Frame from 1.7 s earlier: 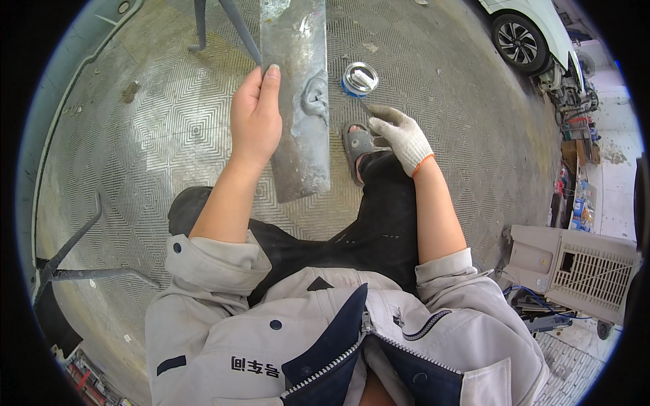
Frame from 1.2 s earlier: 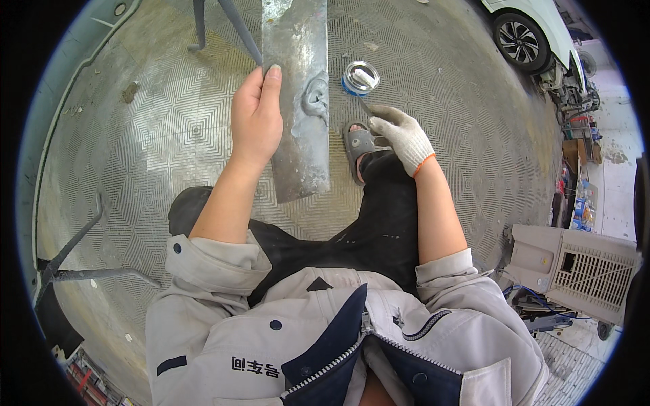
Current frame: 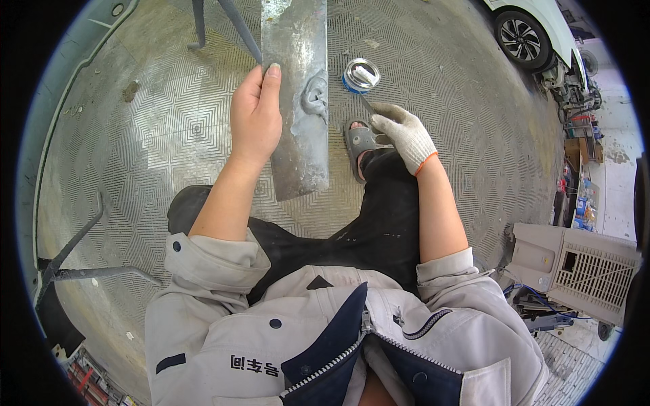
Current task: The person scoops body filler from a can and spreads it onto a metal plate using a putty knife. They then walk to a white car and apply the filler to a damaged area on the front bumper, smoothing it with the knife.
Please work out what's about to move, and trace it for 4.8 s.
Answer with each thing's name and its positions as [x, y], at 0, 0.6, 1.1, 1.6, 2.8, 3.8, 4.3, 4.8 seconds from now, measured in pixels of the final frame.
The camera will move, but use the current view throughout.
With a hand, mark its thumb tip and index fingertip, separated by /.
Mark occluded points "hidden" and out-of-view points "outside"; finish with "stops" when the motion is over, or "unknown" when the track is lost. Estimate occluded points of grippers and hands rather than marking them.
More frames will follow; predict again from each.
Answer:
left hand: [275, 67]/[277, 92] [278, 68]/[279, 94] [277, 69]/[281, 94] [277, 68]/[280, 94] [288, 70]/[287, 93] [284, 70]/[285, 93] stops

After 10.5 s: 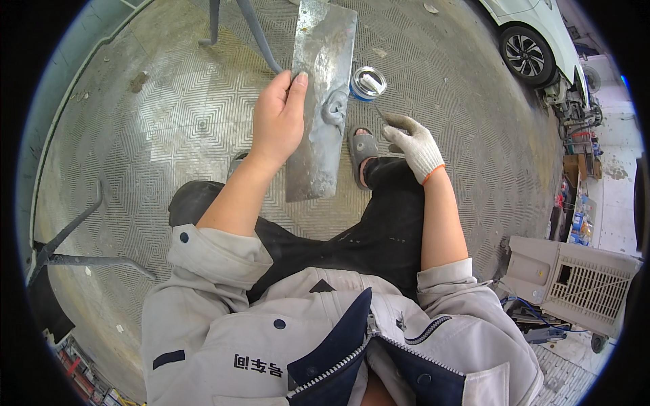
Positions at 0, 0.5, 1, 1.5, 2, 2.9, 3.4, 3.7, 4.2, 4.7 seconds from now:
long rectangular metal plate: [319, 101] [319, 102] [320, 103] [321, 103] [322, 104] [328, 108] [327, 108] [324, 113] [311, 129] [314, 100]
small metal putty scraper: [382, 116] [382, 115] [383, 116] [383, 116] [383, 118] [383, 119] [387, 117] [397, 122] [365, 145] [354, 152]
right hand: [384, 129]/[387, 118] [386, 129]/[386, 119] [387, 130]/[385, 119] [386, 130]/[386, 119] [386, 130]/[385, 120] [386, 129]/[386, 119] [389, 131]/[389, 120] [399, 125]/[395, 117] [382, 143]/[376, 126] [365, 150]/[362, 155]

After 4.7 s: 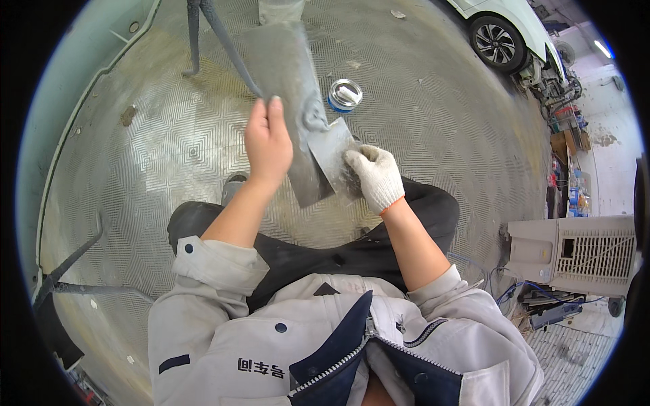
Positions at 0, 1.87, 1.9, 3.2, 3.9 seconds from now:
long rectangular metal plate: [291, 114] [271, 113] [284, 114] [272, 138] [322, 144]
small metal putty scraper: [336, 158] [326, 162] [329, 157] [344, 169] [363, 174]
left hand: [277, 100]/[280, 119] [256, 104]/[263, 119] [268, 106]/[272, 122] [243, 121]/[251, 121] [298, 129]/[305, 147]
right hand: [346, 155]/[344, 160] [339, 151]/[338, 151] [340, 148]/[338, 149] [358, 163]/[346, 159] [353, 179]/[353, 142]

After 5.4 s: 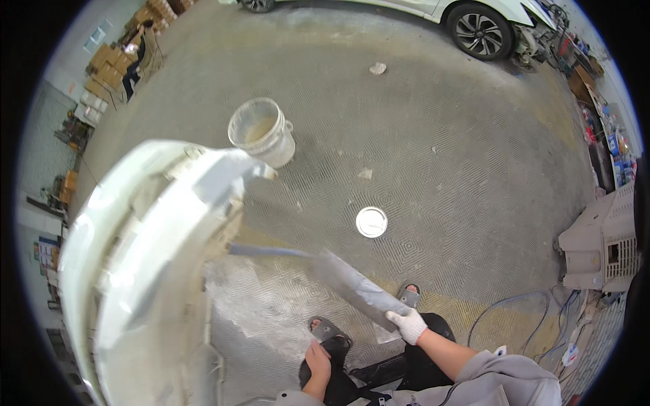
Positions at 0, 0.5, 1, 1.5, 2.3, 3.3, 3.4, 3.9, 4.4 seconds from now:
long rectangular metal plate: [356, 289] [476, 207] [495, 154] [513, 161] [466, 129] [482, 22] [479, 6] outside outside
small metal putty scraper: [387, 329] [498, 288] [504, 239] [520, 241] [495, 207] [495, 52] [488, 33] outside outside
left hand: [315, 341]/[322, 351] [313, 351]/[317, 355] [321, 379]/[327, 384] [321, 374]/[328, 380] [314, 353]/[322, 363] unknown
right hand: [386, 315]/[385, 310] [511, 257]/[501, 247] [520, 207]/[508, 198] [533, 208]/[521, 200] [502, 168]/[491, 168] [497, 35]/[498, 45] [495, 20]/[494, 28] outside outside

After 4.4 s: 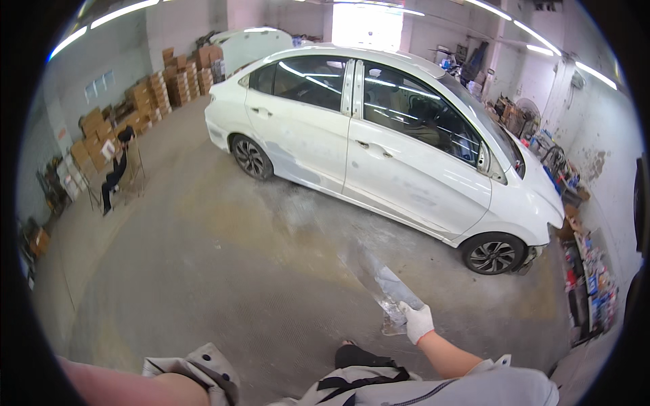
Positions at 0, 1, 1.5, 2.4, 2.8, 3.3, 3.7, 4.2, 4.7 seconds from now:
long rectangular metal plate: [386, 284] [164, 182] [164, 137] [164, 122] [171, 122] [185, 130] [196, 142] [210, 154] [211, 156]
small metal putty scraper: [394, 323] [182, 168] [178, 137] [168, 115] [187, 139] [193, 150] [197, 157] [211, 178] [211, 175]
left hand: [118, 330]/[90, 289] [157, 183]/[162, 184] [160, 137]/[164, 139] [160, 122]/[163, 123] [168, 121]/[170, 123] [180, 130]/[183, 131] [191, 142]/[193, 142] [205, 153]/[205, 153] [207, 155]/[208, 154]
right hand: [400, 305]/[398, 300] [192, 190]/[192, 192] [189, 146]/[191, 146] [170, 128]/[173, 127] [192, 151]/[194, 156] [175, 175]/[173, 178] [198, 167]/[198, 173] [216, 187]/[218, 192] [210, 159]/[213, 159]

